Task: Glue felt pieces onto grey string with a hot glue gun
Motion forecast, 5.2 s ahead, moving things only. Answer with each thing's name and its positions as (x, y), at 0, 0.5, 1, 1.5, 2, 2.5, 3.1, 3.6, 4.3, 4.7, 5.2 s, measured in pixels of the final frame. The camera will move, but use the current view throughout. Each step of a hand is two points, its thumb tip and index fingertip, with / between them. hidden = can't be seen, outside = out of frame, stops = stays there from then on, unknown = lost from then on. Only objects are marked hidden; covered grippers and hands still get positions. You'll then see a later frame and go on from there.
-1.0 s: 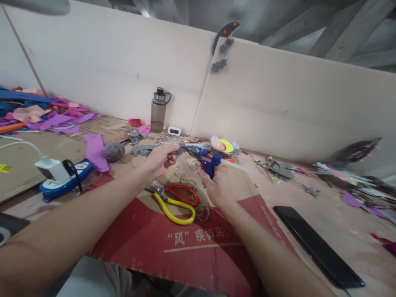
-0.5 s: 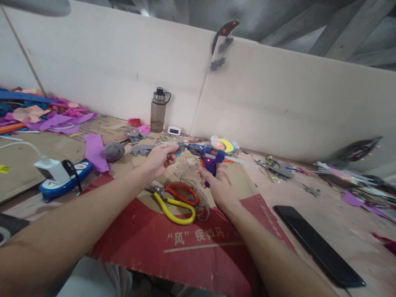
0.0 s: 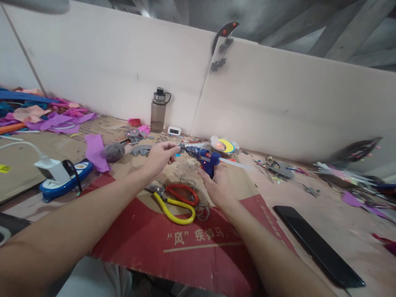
blue hot glue gun: (205, 157) (210, 155) (203, 158) (194, 165) (196, 163) (194, 165) (194, 165) (192, 166) (218, 153) (210, 159) (206, 161)
small grey felt star: (182, 148) (182, 148) (182, 146) (181, 146) (181, 146) (180, 145) (181, 147) (181, 147) (198, 137) (192, 136) (195, 139)
left hand: (181, 148)/(180, 150) (179, 148)/(178, 150) (181, 149)/(179, 149) (177, 146)/(176, 147) (178, 147)/(178, 148) (177, 146)/(175, 147) (179, 148)/(177, 146) (180, 148)/(178, 147) (197, 140)/(193, 141) (192, 138)/(187, 139) (194, 140)/(190, 141)
right hand: (200, 167)/(200, 161) (203, 166)/(204, 159) (201, 170)/(201, 161) (202, 177)/(195, 162) (203, 177)/(198, 162) (200, 177)/(196, 162) (202, 177)/(197, 161) (204, 177)/(196, 163) (216, 162)/(218, 150) (211, 168)/(212, 152) (209, 170)/(209, 153)

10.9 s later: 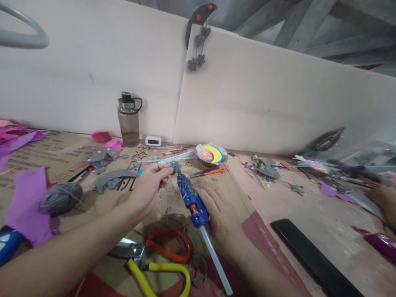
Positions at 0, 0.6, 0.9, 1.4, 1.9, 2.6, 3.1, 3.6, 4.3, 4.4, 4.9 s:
blue hot glue gun: (193, 202) (211, 176) (208, 180) (206, 189) (212, 195) stops
small grey felt star: (175, 167) (172, 166) (177, 166) (172, 193) (170, 205) (168, 206) (167, 213) (168, 216) (162, 200) (162, 200) (170, 208)
grey string: (195, 252) (195, 252) (195, 252) (195, 252) (195, 262) (194, 255) (193, 262) (194, 262) (192, 256) stops
left hand: (173, 169)/(170, 172) (171, 168)/(167, 169) (175, 171)/(171, 169) (169, 199)/(169, 195) (156, 210)/(158, 198) (161, 208)/(158, 216) (166, 217)/(162, 221) (167, 221)/(165, 223) (156, 200)/(151, 209) (156, 201)/(152, 210) (160, 204)/(159, 215)
right hand: (200, 212)/(195, 190) (206, 189)/(206, 186) (206, 190)/(208, 190) (208, 189)/(204, 193) (176, 208)/(183, 209) (184, 206)/(180, 204) (175, 222)/(171, 218) (170, 223)/(172, 227) (189, 215)/(179, 215) (186, 214)/(180, 207) (181, 210)/(180, 210)

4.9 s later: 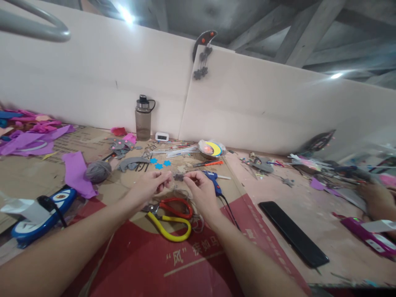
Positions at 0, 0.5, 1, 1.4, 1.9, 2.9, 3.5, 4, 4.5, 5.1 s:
scissors with yellow and red handles: (168, 217) (168, 217) (168, 217) (168, 217) (168, 217) (187, 182) (193, 176) (182, 188) (179, 191) (178, 192)
small grey felt star: (178, 177) (176, 178) (177, 181) (177, 185) (158, 160) (148, 149) (161, 157) (149, 155) stops
grey string: (194, 216) (194, 216) (194, 217) (194, 218) (194, 218) (178, 199) (175, 206) stops
left hand: (172, 172)/(170, 182) (175, 178)/(171, 182) (176, 182)/(172, 185) (176, 181)/(174, 186) (157, 159)/(154, 162) (146, 153)/(146, 149) (160, 159)/(157, 158) (146, 155)/(147, 153) stops
right hand: (186, 178)/(185, 179) (187, 175)/(185, 179) (183, 180)/(183, 183) (181, 182)/(183, 186) (178, 189)/(174, 188) (180, 198)/(179, 174) (184, 173)/(184, 164) (174, 187)/(173, 185) (172, 190)/(168, 185) (170, 191)/(167, 187)

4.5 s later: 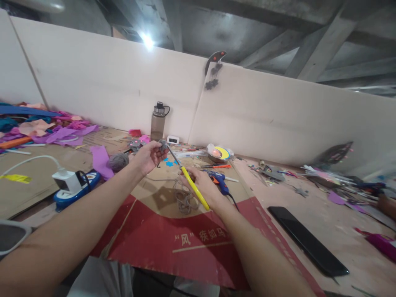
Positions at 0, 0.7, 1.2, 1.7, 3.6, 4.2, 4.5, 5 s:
left hand: (161, 146)/(161, 145) (160, 147)/(160, 145) (160, 147)/(160, 145) (160, 147)/(161, 145) (168, 149)/(166, 146) (168, 150)/(166, 146) (168, 150)/(167, 146) (166, 147)/(163, 143)

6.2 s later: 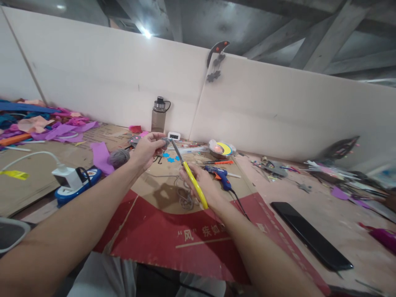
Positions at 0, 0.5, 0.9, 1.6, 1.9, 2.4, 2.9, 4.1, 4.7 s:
left hand: (169, 141)/(165, 137) (169, 142)/(165, 136) (169, 142)/(165, 137) (169, 142)/(166, 140) (168, 142)/(164, 143) (166, 142)/(163, 142) (165, 143)/(160, 144) (166, 142)/(165, 142) (167, 143)/(166, 143)

